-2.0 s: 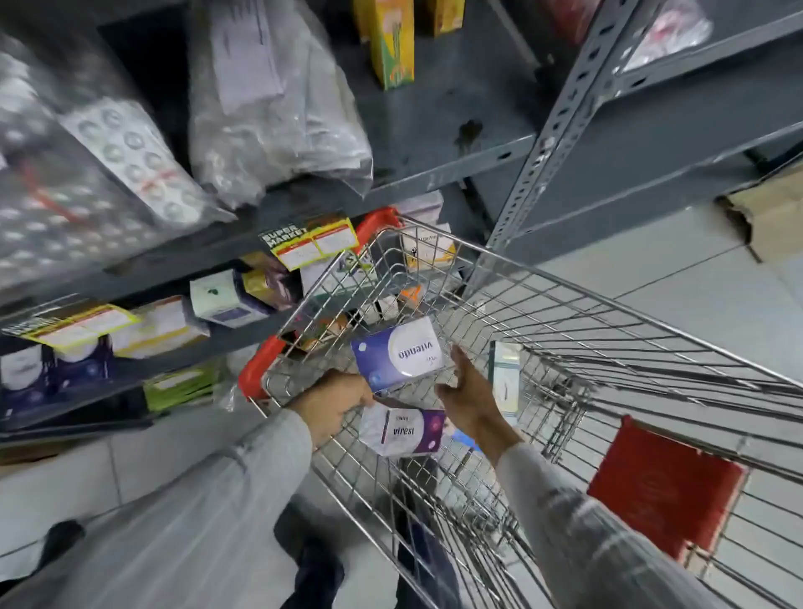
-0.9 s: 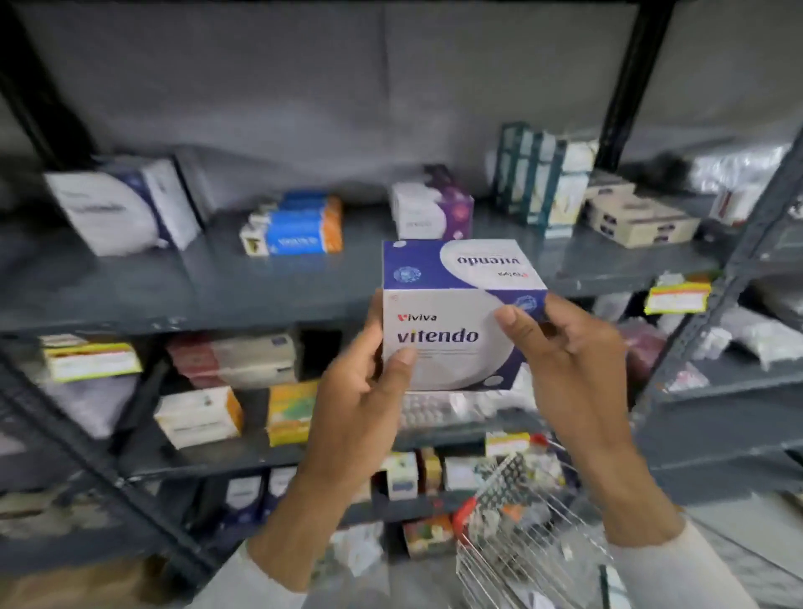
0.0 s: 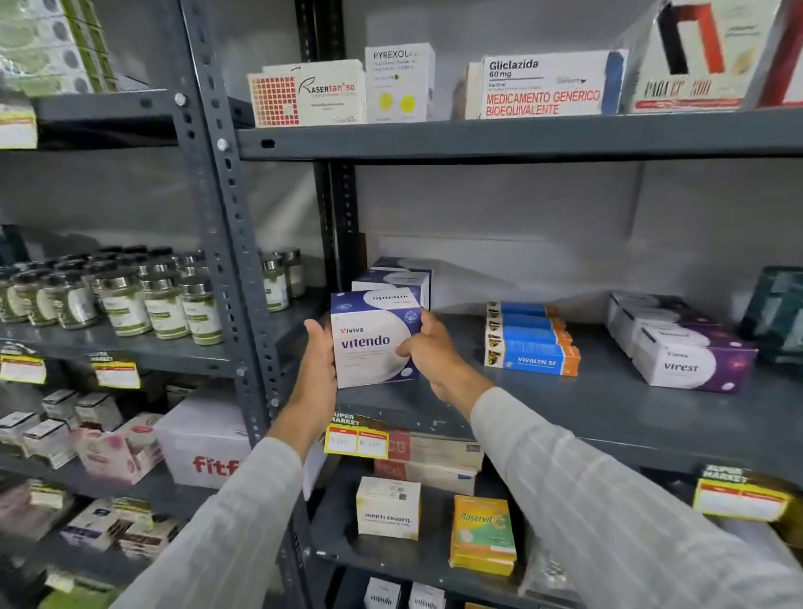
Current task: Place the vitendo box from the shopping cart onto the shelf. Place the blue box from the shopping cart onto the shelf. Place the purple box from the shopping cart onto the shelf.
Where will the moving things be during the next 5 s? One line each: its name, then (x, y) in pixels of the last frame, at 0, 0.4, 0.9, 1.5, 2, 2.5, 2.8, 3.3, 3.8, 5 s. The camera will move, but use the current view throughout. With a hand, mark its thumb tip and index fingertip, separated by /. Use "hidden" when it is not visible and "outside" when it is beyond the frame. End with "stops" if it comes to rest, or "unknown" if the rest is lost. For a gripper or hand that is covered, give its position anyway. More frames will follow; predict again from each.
blue and orange Vivalyn box: outside outside outside outside outside outside outside (548, 382) (546, 387) hidden
left hand: (313, 316)/(362, 311) (355, 360)/(349, 343) outside outside outside outside (631, 465)/(609, 418) (496, 406)/(471, 391) (488, 397)/(474, 370) outside
right hand: (394, 350)/(400, 316) (471, 379)/(471, 353) outside outside outside outside outside (580, 386)/(558, 358) (586, 393)/(568, 358) outside

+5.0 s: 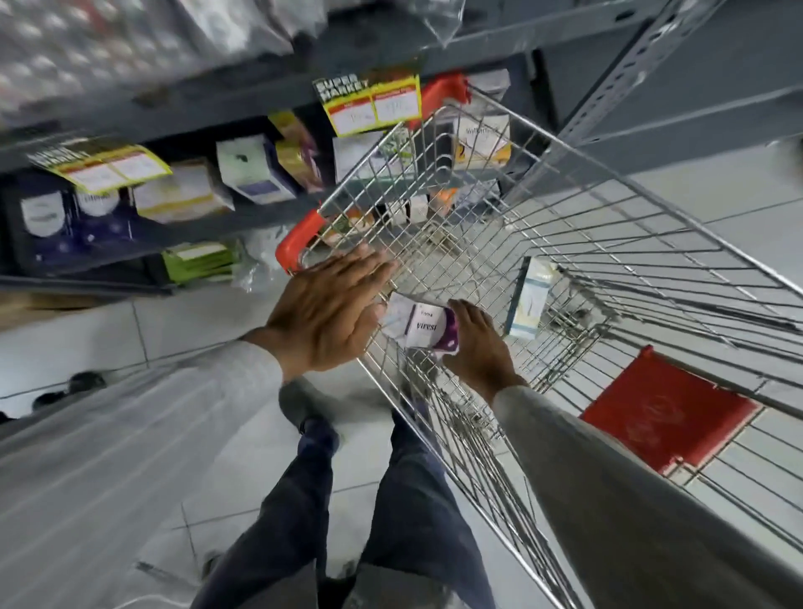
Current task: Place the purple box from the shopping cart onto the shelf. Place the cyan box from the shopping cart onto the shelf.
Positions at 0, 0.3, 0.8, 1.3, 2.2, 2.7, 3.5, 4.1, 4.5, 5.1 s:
purple and white Virest box: (423, 325) (421, 323) (491, 265) hidden hidden hidden hidden hidden hidden hidden
tall cyan and white box: (531, 298) (531, 298) (531, 298) (531, 298) (531, 298) (531, 298) (526, 293) (573, 115) hidden hidden
left hand: (375, 306)/(386, 262) (373, 307)/(386, 263) (255, 179)/(279, 98) unknown
right hand: (436, 357)/(452, 305) (433, 355)/(449, 308) (507, 356)/(538, 217) unknown

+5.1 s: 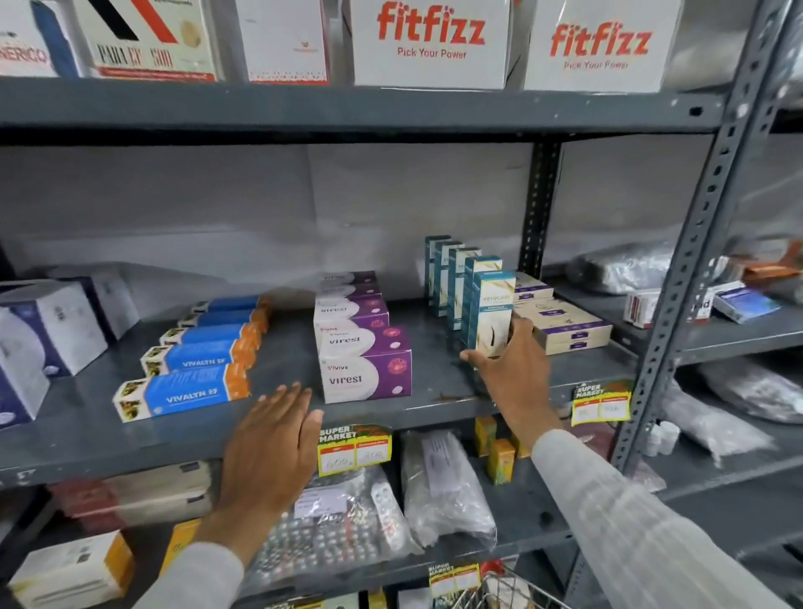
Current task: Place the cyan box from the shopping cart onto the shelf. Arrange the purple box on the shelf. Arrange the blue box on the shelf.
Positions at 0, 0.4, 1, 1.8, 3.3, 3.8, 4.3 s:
left hand: (315, 412)/(303, 399) (441, 381)/(440, 349) (473, 398)/(455, 364) (478, 394)/(459, 359) (287, 336)/(305, 337) (78, 430)/(76, 408) (76, 444)/(79, 408)
right hand: (460, 354)/(506, 327) (506, 370)/(521, 318) (483, 347)/(516, 323) (489, 348)/(528, 316) (396, 363)/(402, 331) (248, 398)/(237, 375) (204, 390)/(212, 369)

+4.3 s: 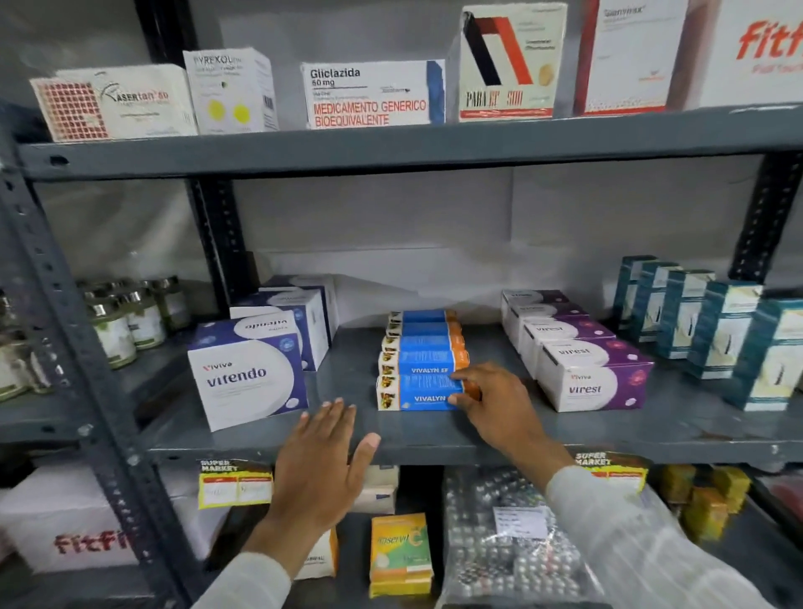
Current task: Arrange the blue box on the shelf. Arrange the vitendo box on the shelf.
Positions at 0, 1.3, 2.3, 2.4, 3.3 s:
left hand: (372, 435)/(352, 402) (372, 436)/(352, 401) (152, 348)/(214, 354) (156, 349)/(214, 350) (165, 360)/(211, 351)
right hand: (452, 398)/(452, 378) (462, 396)/(450, 376) (264, 394)/(282, 347) (264, 392)/(283, 345) (263, 405)/(288, 345)

